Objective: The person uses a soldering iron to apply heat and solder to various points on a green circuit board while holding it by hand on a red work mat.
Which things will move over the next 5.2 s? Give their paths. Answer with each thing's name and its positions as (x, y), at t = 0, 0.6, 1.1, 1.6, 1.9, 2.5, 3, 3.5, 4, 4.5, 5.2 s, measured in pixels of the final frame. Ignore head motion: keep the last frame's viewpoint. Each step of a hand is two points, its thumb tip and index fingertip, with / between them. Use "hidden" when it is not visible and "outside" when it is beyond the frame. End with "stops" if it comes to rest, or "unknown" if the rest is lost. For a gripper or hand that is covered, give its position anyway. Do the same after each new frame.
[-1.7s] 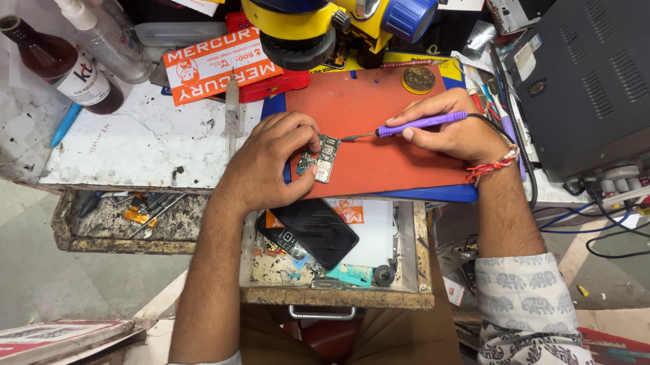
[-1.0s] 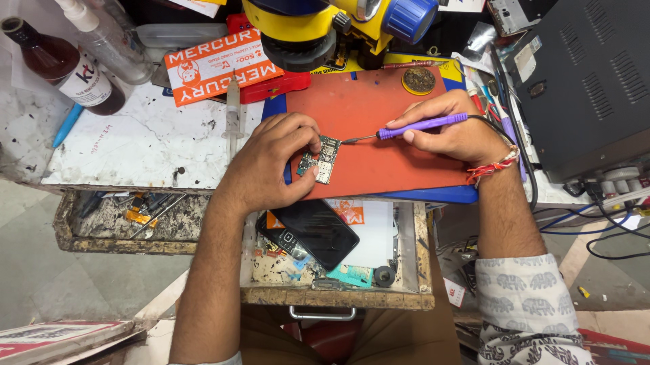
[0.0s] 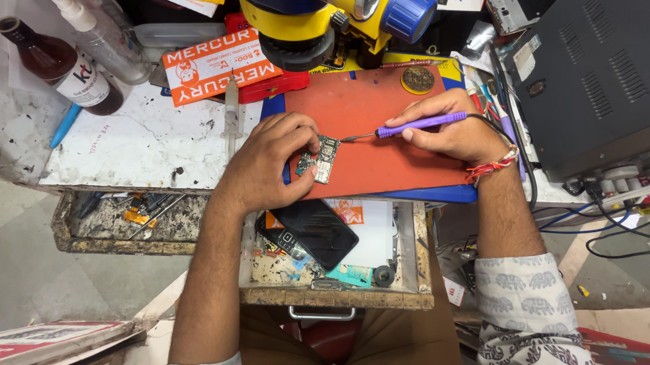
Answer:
purple soldering iron: (409, 127) (408, 127) (412, 129) (409, 121) (409, 120) (410, 118) (410, 110) (412, 122) stops
small green circuit board: (320, 159) (319, 159) (319, 160) (311, 158) (310, 157) (314, 156) (317, 152) (324, 156) (332, 158) (328, 149) (314, 157)
left hand: (310, 173)/(306, 155) (309, 173)/(306, 154) (318, 178)/(310, 153) (320, 188)/(308, 148) (320, 186)/(309, 143) (327, 185)/(309, 141) (335, 203)/(330, 123) (341, 205)/(336, 128) (339, 178)/(340, 128) (333, 174)/(336, 103) (323, 181)/(324, 112)
right hand: (406, 137)/(394, 125) (406, 137)/(394, 125) (409, 137)/(396, 128) (404, 133)/(394, 119) (404, 129)/(395, 119) (408, 121)/(395, 115) (407, 113)/(392, 109) (405, 121)/(392, 118) (410, 123)/(395, 118) (409, 122)/(399, 111) (405, 122)/(397, 112)

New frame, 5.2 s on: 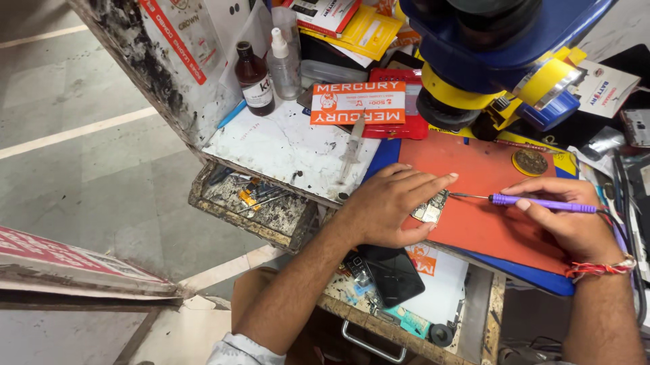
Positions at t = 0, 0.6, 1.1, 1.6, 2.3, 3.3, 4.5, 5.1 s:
purple soldering iron: (526, 202) (539, 206) (537, 209) (536, 210) stops
small green circuit board: (429, 205) (442, 205) (441, 208) (441, 209) (440, 209) (438, 212) stops
left hand: (427, 228)/(454, 171) (437, 229)/(465, 176) (439, 229)/(466, 186) (437, 229)/(465, 188) (435, 233)/(456, 168) (435, 235)/(450, 164) (433, 238)/(437, 188) (433, 239)/(437, 188)
right hand: (517, 202)/(509, 191) (532, 209)/(523, 198) (532, 211)/(522, 201) (532, 211)/(521, 202) (530, 212)/(519, 202) (529, 212)/(519, 204) stops

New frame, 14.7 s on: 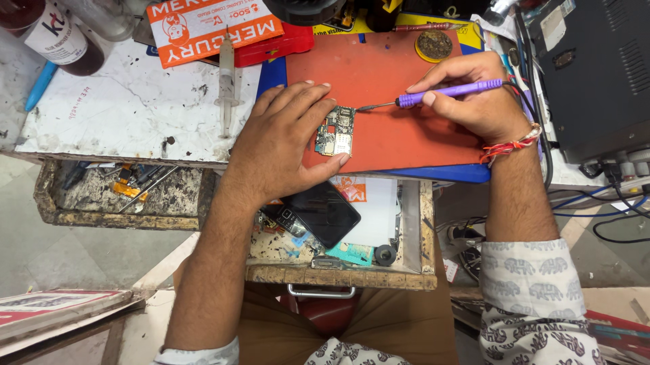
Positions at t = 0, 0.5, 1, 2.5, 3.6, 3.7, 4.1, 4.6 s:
right hand: (427, 97)/(418, 91) (427, 98)/(417, 90) (426, 97)/(417, 90) (426, 98)/(417, 90) (427, 98)/(417, 90) (426, 98)/(417, 90) (426, 98)/(417, 91) (429, 83)/(414, 84)

